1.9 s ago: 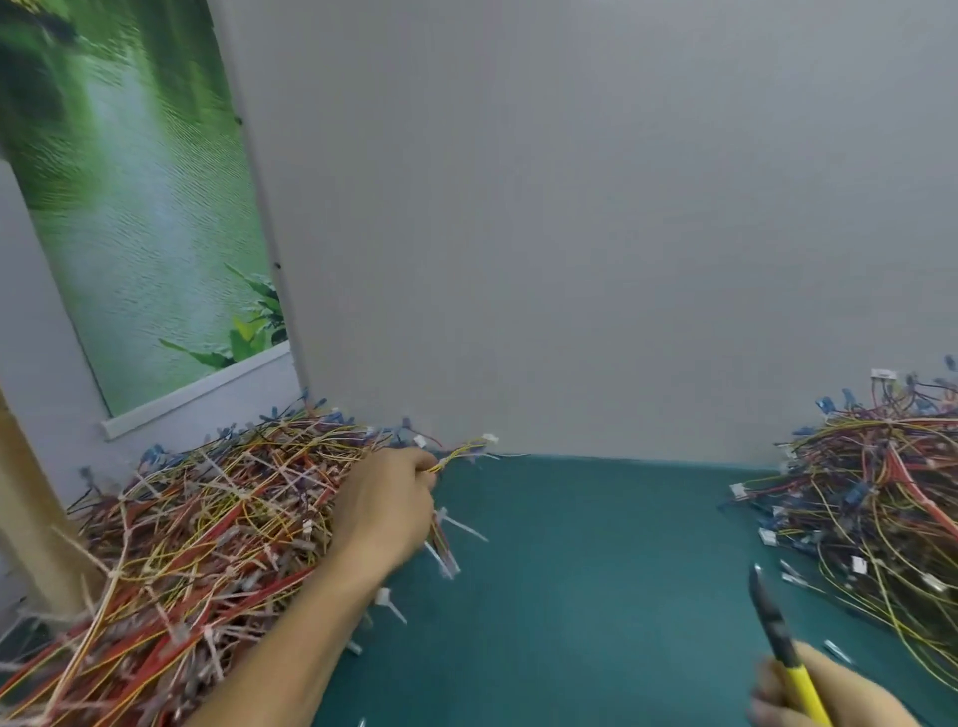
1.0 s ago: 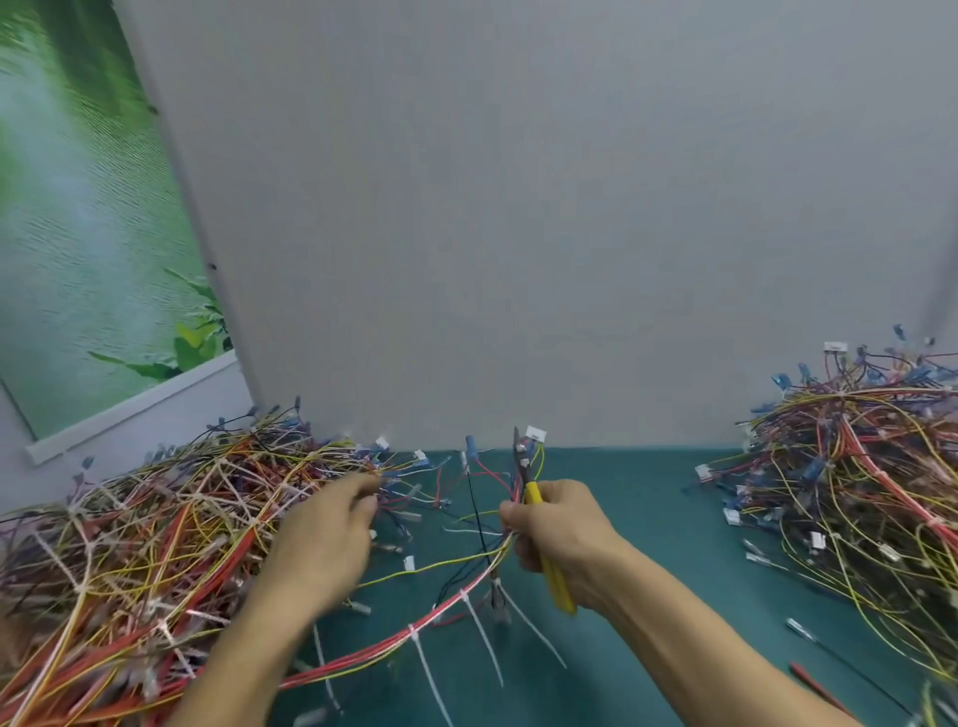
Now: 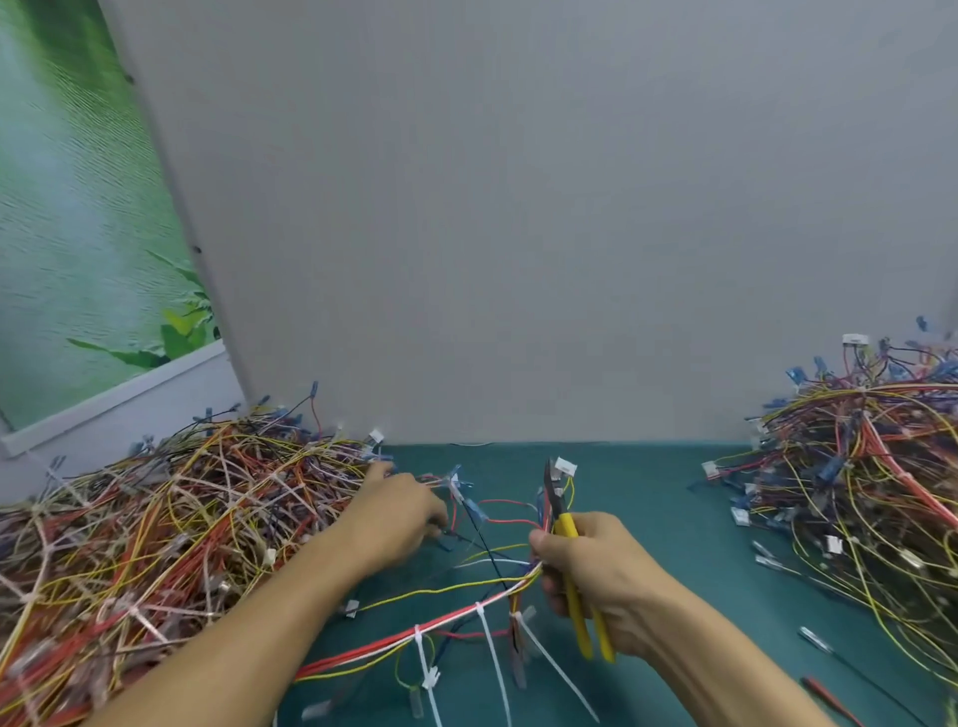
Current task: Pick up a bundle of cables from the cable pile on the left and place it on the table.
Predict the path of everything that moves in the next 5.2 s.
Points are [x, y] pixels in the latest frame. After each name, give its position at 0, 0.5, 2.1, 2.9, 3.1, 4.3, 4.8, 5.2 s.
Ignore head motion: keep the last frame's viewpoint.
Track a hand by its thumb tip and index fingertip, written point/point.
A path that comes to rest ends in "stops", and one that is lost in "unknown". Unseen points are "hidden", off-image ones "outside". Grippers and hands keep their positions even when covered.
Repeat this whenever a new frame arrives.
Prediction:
red and yellow cable bundle with white zip ties: [442, 621] [433, 620] [605, 581] [627, 675] [618, 680] [598, 726] outside outside
yellow-handled wire cutters: [570, 547] [544, 553] [863, 484] [841, 505] [828, 517] [721, 579] [758, 559] [718, 636]
left hand: [437, 516]/[445, 510] [441, 488]/[452, 472] [390, 524]/[426, 538] [453, 527]/[422, 576] [417, 556]/[377, 631] [484, 616]/[419, 630] [457, 561]/[457, 567] [476, 636]/[476, 616]
right hand: [530, 537]/[538, 550] [504, 536]/[510, 548] [805, 440]/[811, 455] [777, 479]/[818, 504] [769, 496]/[804, 526] [730, 589]/[740, 580] [753, 578]/[767, 575] [738, 652]/[732, 633]

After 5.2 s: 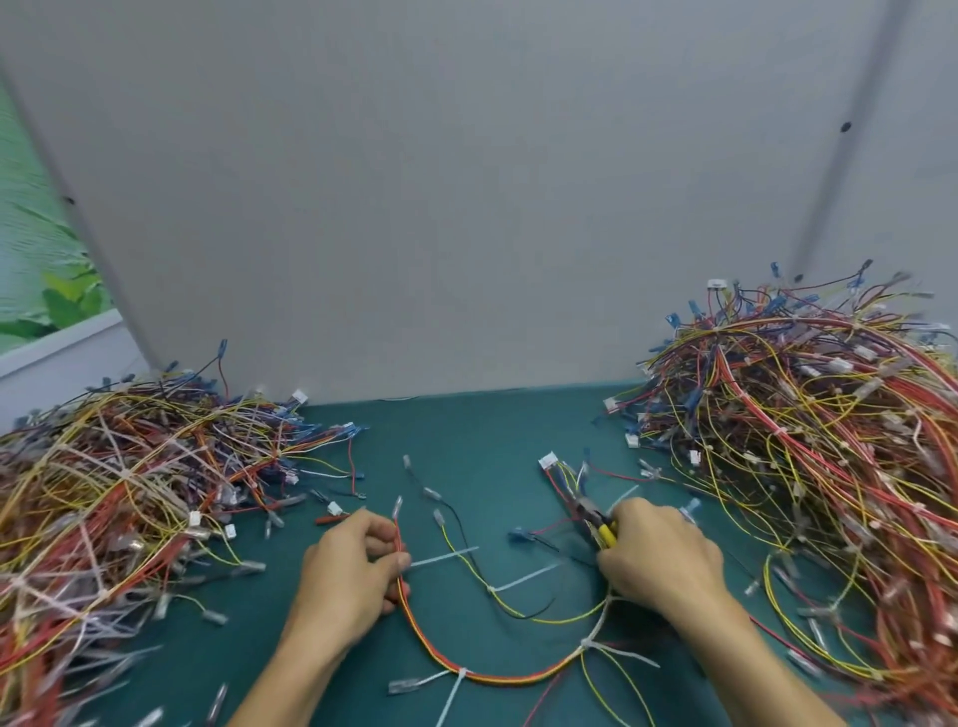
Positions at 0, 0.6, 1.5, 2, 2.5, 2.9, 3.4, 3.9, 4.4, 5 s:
red and yellow cable bundle with white zip ties: [506, 678] [530, 613] [496, 640] [511, 660] [513, 658] [519, 656] [531, 652] [535, 646] [539, 638] [499, 673]
yellow-handled wire cutters: [605, 534] [658, 518] [623, 535] [626, 544] [644, 536] [658, 534] [720, 495] [713, 544] [683, 526] [570, 565]
left hand: [398, 560]/[397, 542] [405, 546]/[395, 533] [357, 588]/[351, 571] [496, 626]/[503, 583] [472, 476]/[478, 475] [458, 509]/[487, 465] [523, 652]/[525, 640] [531, 580]/[530, 572] [556, 584]/[561, 565] [432, 561]/[441, 535]
right hand: [619, 543]/[616, 530] [666, 524]/[676, 520] [615, 548]/[631, 531] [609, 561]/[638, 545] [613, 550]/[650, 551] [618, 550]/[657, 561] [660, 487]/[682, 485] [715, 566]/[724, 563] [677, 546]/[703, 557] [558, 570]/[563, 552]

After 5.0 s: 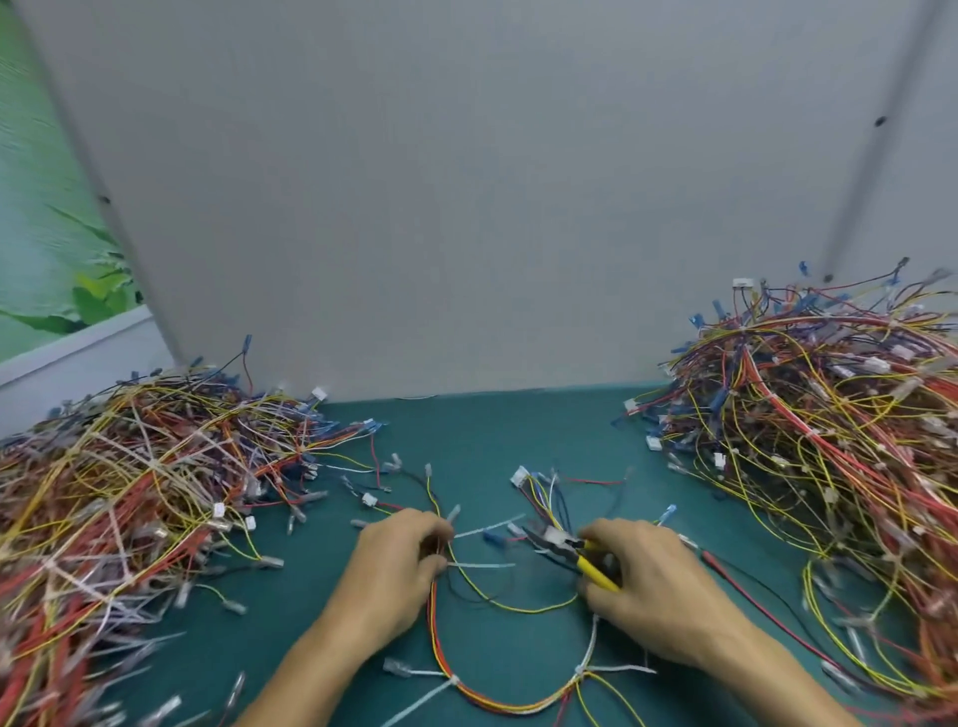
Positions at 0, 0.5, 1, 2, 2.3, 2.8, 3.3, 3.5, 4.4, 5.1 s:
red and yellow cable bundle with white zip ties: [516, 675] [528, 661] [571, 634] [573, 646] [574, 647] [572, 646] [572, 648] [576, 650] [570, 650] [567, 653]
yellow-handled wire cutters: [590, 567] [688, 510] [641, 574] [637, 579] [634, 580] [634, 580] [674, 544] [686, 526] [696, 563] [699, 590]
left hand: [449, 559]/[458, 533] [481, 519]/[485, 505] [574, 534]/[585, 523] [592, 529]/[588, 533] [593, 523]/[584, 532] [593, 524]/[586, 534] [566, 493]/[573, 492] [547, 484]/[550, 482] [633, 558]/[630, 564] [622, 545]/[618, 552]
right hand: [577, 571]/[582, 553] [668, 526]/[682, 519] [651, 580]/[657, 568] [649, 587]/[668, 582] [646, 584]/[661, 582] [649, 583]/[662, 583] [681, 567]/[701, 562] [691, 549]/[693, 537] [705, 579]/[719, 568] [713, 608]/[676, 570]

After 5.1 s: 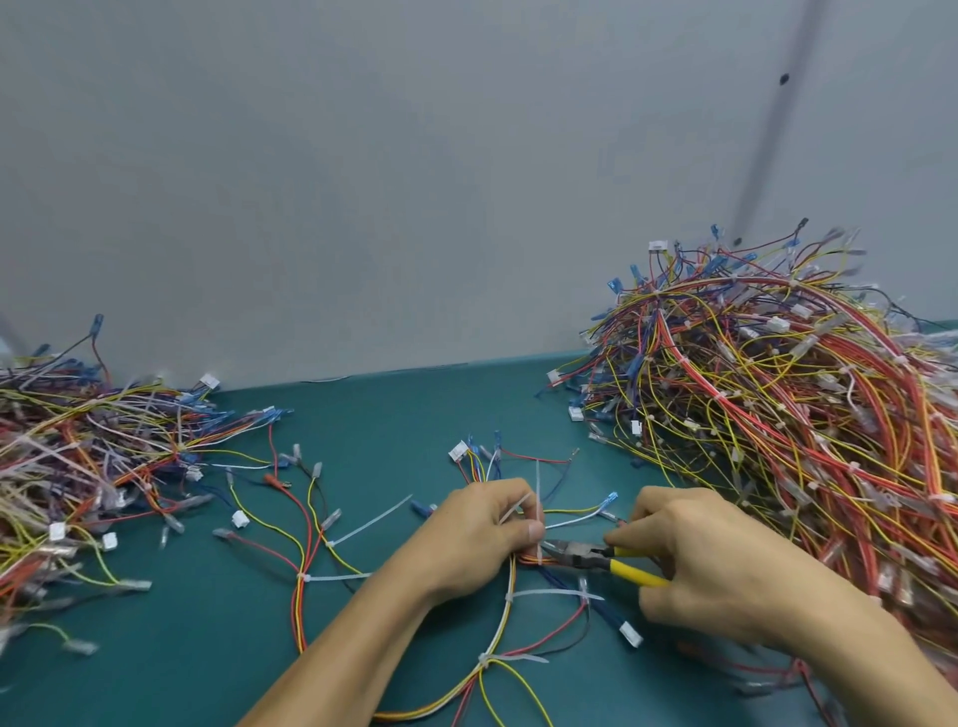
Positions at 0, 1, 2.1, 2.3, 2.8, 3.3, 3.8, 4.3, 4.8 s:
red and yellow cable bundle with white zip ties: [482, 645] [478, 649] [489, 635] [476, 648] [472, 652] [470, 653] stops
yellow-handled wire cutters: [614, 565] [606, 573] [605, 545] [592, 570] [581, 598] [575, 605] [569, 605] [578, 585] [569, 611]
left hand: [539, 524]/[534, 533] [542, 532]/[531, 540] [529, 578]/[505, 579] [497, 571]/[498, 581] [492, 564]/[493, 575] [494, 565]/[495, 577] [495, 566]/[494, 579] [448, 536]/[466, 555] [499, 677]/[477, 638]
right hand: [626, 582]/[592, 545] [649, 591]/[640, 569] [620, 563]/[607, 548] [597, 579]/[589, 556] [601, 605]/[581, 575] [593, 606]/[574, 574] [597, 607]/[579, 583] [594, 588]/[581, 564] [590, 626]/[568, 589]

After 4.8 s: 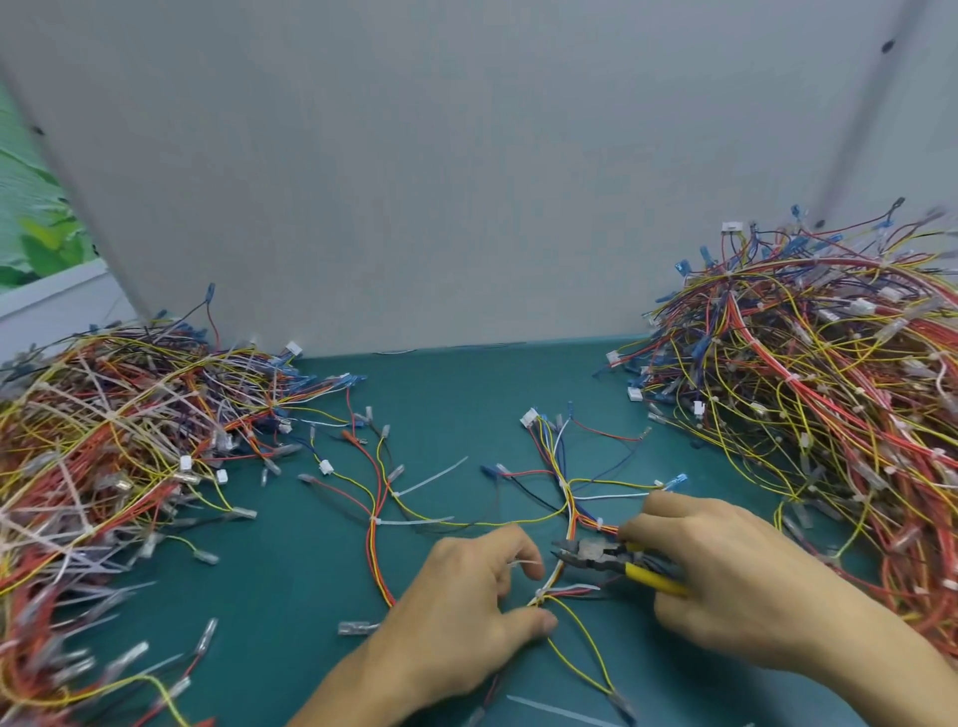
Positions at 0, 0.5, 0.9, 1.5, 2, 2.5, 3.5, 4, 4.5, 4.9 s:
red and yellow cable bundle with white zip ties: [531, 600] [518, 598] [517, 607] [515, 609] [512, 611] [513, 610] [516, 590] [533, 591] [509, 596] [502, 596]
yellow-handled wire cutters: [627, 567] [619, 585] [615, 593] [609, 598] [610, 592] [608, 594] [592, 539] [588, 561] [572, 604] [562, 605]
left hand: [560, 615]/[542, 579] [528, 557]/[527, 561] [531, 558]/[524, 563] [530, 568]/[526, 569] [528, 566]/[529, 566] [526, 556]/[522, 562] [441, 561]/[447, 547] [495, 564]/[499, 570] [501, 563]/[480, 569] [499, 558]/[478, 567]
right hand: [648, 581]/[627, 548] [649, 600]/[628, 568] [636, 604]/[618, 577] [636, 607]/[607, 575] [644, 595]/[613, 571] [641, 600]/[628, 581] [574, 563]/[586, 529] [574, 578]/[572, 542] [571, 599]/[573, 580] [570, 604]/[565, 582]

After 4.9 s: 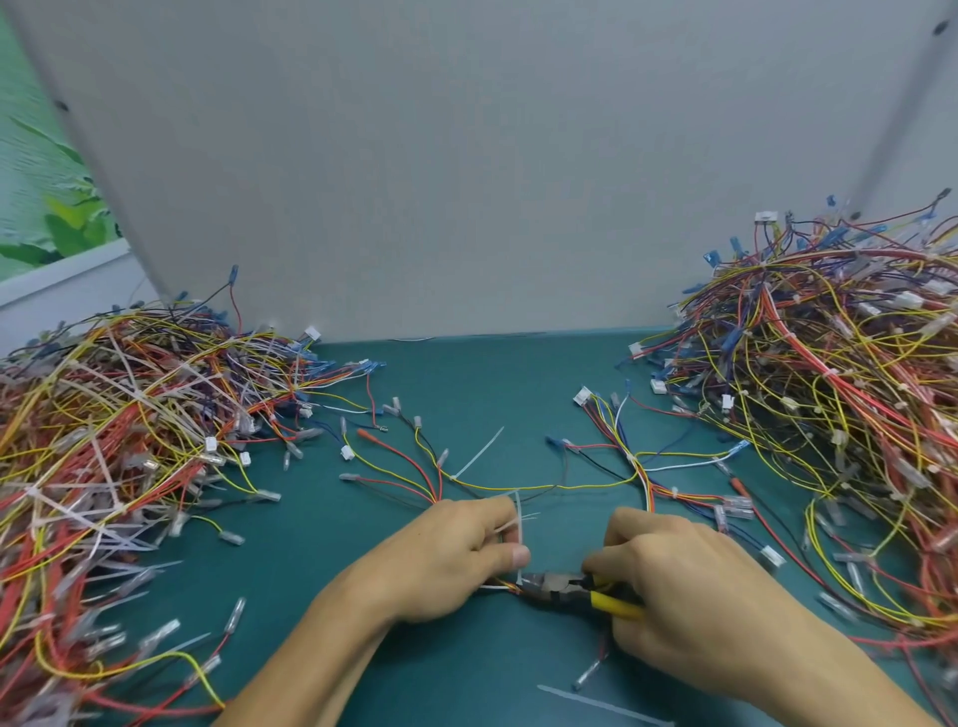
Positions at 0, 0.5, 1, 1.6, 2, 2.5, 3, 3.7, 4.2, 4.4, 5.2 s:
red and yellow cable bundle with white zip ties: [531, 585] [530, 586] [540, 582] [546, 606] [547, 602] [551, 618] [533, 616] [524, 613] [523, 615] [524, 616] [557, 622]
yellow-handled wire cutters: [591, 595] [589, 595] [585, 593] [598, 603] [604, 594] [605, 598] [532, 564] [522, 562] [522, 569] [520, 569] [545, 479]
left hand: [527, 547]/[506, 554] [527, 546]/[506, 554] [513, 516]/[493, 531] [491, 510]/[483, 492] [485, 524]/[457, 516] [483, 519]/[471, 535] [477, 517]/[462, 523] [477, 515]/[458, 522] [475, 515]/[457, 526] [473, 510]/[453, 520] [460, 454]/[454, 469]
right hand: [600, 594]/[593, 572] [602, 595]/[604, 579] [607, 588]/[601, 583] [618, 615]/[613, 597] [621, 609]/[617, 583] [609, 614]/[630, 601] [553, 578]/[586, 571] [548, 571]/[559, 567] [544, 561]/[537, 554] [546, 564]/[537, 559] [533, 497]/[543, 497]

